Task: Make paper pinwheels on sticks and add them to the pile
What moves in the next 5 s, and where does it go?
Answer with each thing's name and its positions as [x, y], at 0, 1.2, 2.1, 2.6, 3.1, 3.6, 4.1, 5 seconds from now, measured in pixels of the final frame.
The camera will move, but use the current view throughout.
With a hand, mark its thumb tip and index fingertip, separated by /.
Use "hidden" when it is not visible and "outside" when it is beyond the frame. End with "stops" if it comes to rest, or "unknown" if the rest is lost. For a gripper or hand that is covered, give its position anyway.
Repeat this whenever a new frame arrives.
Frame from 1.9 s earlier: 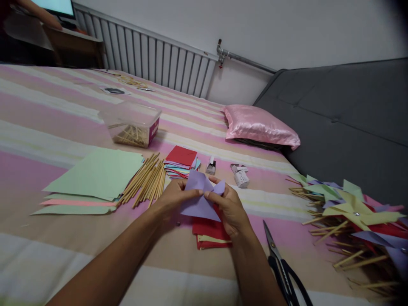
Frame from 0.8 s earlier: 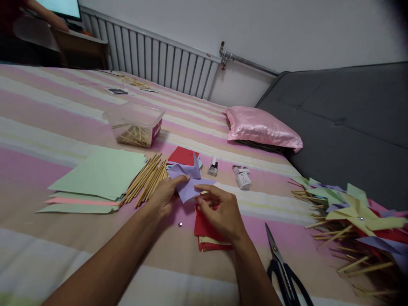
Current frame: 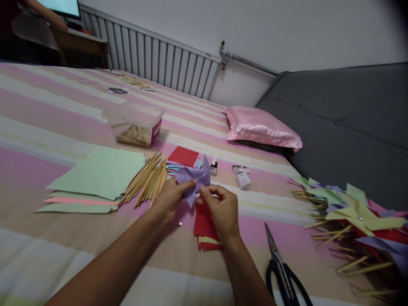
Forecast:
purple paper pinwheel: [196, 180] [200, 183] [207, 187] [205, 198] [204, 203] [191, 182] [192, 181] [201, 182]
left hand: [199, 182]/[198, 178] [204, 185]/[201, 182] [207, 187]/[208, 183] [208, 198]/[206, 198] [205, 203]/[202, 202] [192, 181]/[190, 183] [193, 181]/[190, 183] [202, 187]/[201, 187]
right hand: [201, 187]/[201, 193] [205, 187]/[206, 192] [209, 186]/[208, 185] [205, 198]/[205, 196] [204, 203]/[204, 200] [219, 186]/[222, 177] [192, 200]/[189, 196] [203, 188]/[202, 190]

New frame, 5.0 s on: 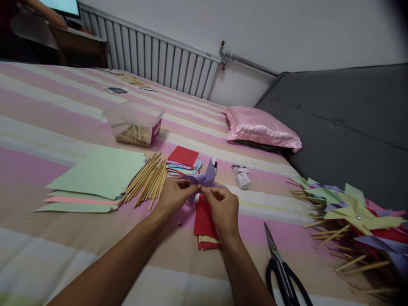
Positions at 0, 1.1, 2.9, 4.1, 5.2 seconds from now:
purple paper pinwheel: [201, 182] [186, 174] [189, 177] stops
left hand: [203, 186]/[201, 186] [185, 177]/[186, 180] [190, 177]/[187, 184] stops
right hand: [203, 187]/[202, 189] [200, 202]/[199, 201] [181, 223]/[178, 227] [184, 217]/[178, 220] [189, 221]/[181, 225]

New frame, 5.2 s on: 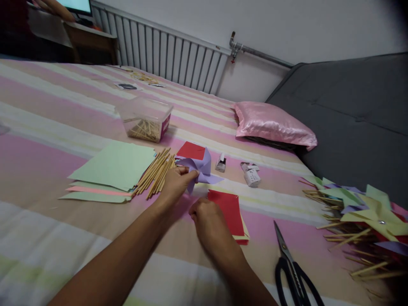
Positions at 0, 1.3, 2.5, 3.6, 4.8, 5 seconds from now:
purple paper pinwheel: [199, 172] [211, 177] [213, 177] [214, 177] [218, 184] [219, 184]
left hand: [200, 173]/[199, 176] [215, 182]/[205, 190] [215, 184]/[213, 189] [214, 184]/[215, 185] [214, 187]/[216, 188] [213, 188]/[216, 188]
right hand: [198, 214]/[190, 217] [217, 185]/[216, 184] [220, 184]/[217, 185] [217, 184]/[220, 187] [214, 187]/[212, 181] [214, 188]/[212, 183]

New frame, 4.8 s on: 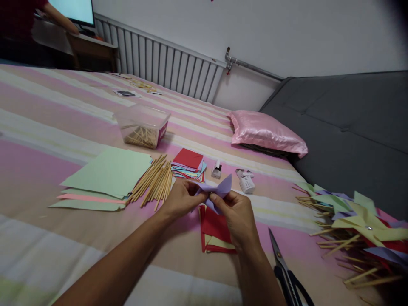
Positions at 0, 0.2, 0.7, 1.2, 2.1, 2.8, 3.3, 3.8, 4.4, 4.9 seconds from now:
left hand: [209, 195]/[211, 196] [209, 195]/[212, 195] [210, 195]/[211, 197] [210, 194]/[210, 192] [213, 197]/[209, 195] [214, 200]/[211, 195] [168, 167]/[163, 172] [159, 182]/[155, 185] [154, 182]/[153, 185] [178, 173]/[176, 175]
right hand: [209, 195]/[208, 188] [209, 196]/[208, 190] [210, 195]/[208, 190] [210, 195]/[208, 190] [210, 193]/[209, 188] [209, 193]/[209, 190] [221, 190]/[221, 187] [219, 191]/[219, 187] [216, 193]/[215, 189] [223, 190]/[219, 188]

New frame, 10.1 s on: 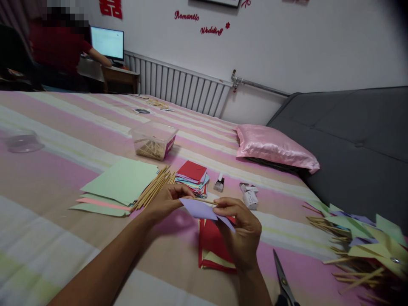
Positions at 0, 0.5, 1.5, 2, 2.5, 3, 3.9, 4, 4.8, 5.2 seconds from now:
purple paper pinwheel: [207, 211] [207, 211] [209, 210] [220, 201] [213, 184] [216, 189] stops
left hand: [192, 200]/[191, 198] [193, 200]/[192, 198] [193, 202]/[192, 201] [198, 203]/[200, 205] [195, 196]/[196, 197] [196, 200]/[199, 201] stops
right hand: [215, 214]/[216, 214] [215, 213]/[216, 213] [215, 213]/[217, 214] [223, 200]/[226, 196] [226, 198]/[231, 192] [238, 195]/[243, 194] [223, 199]/[227, 197] stops

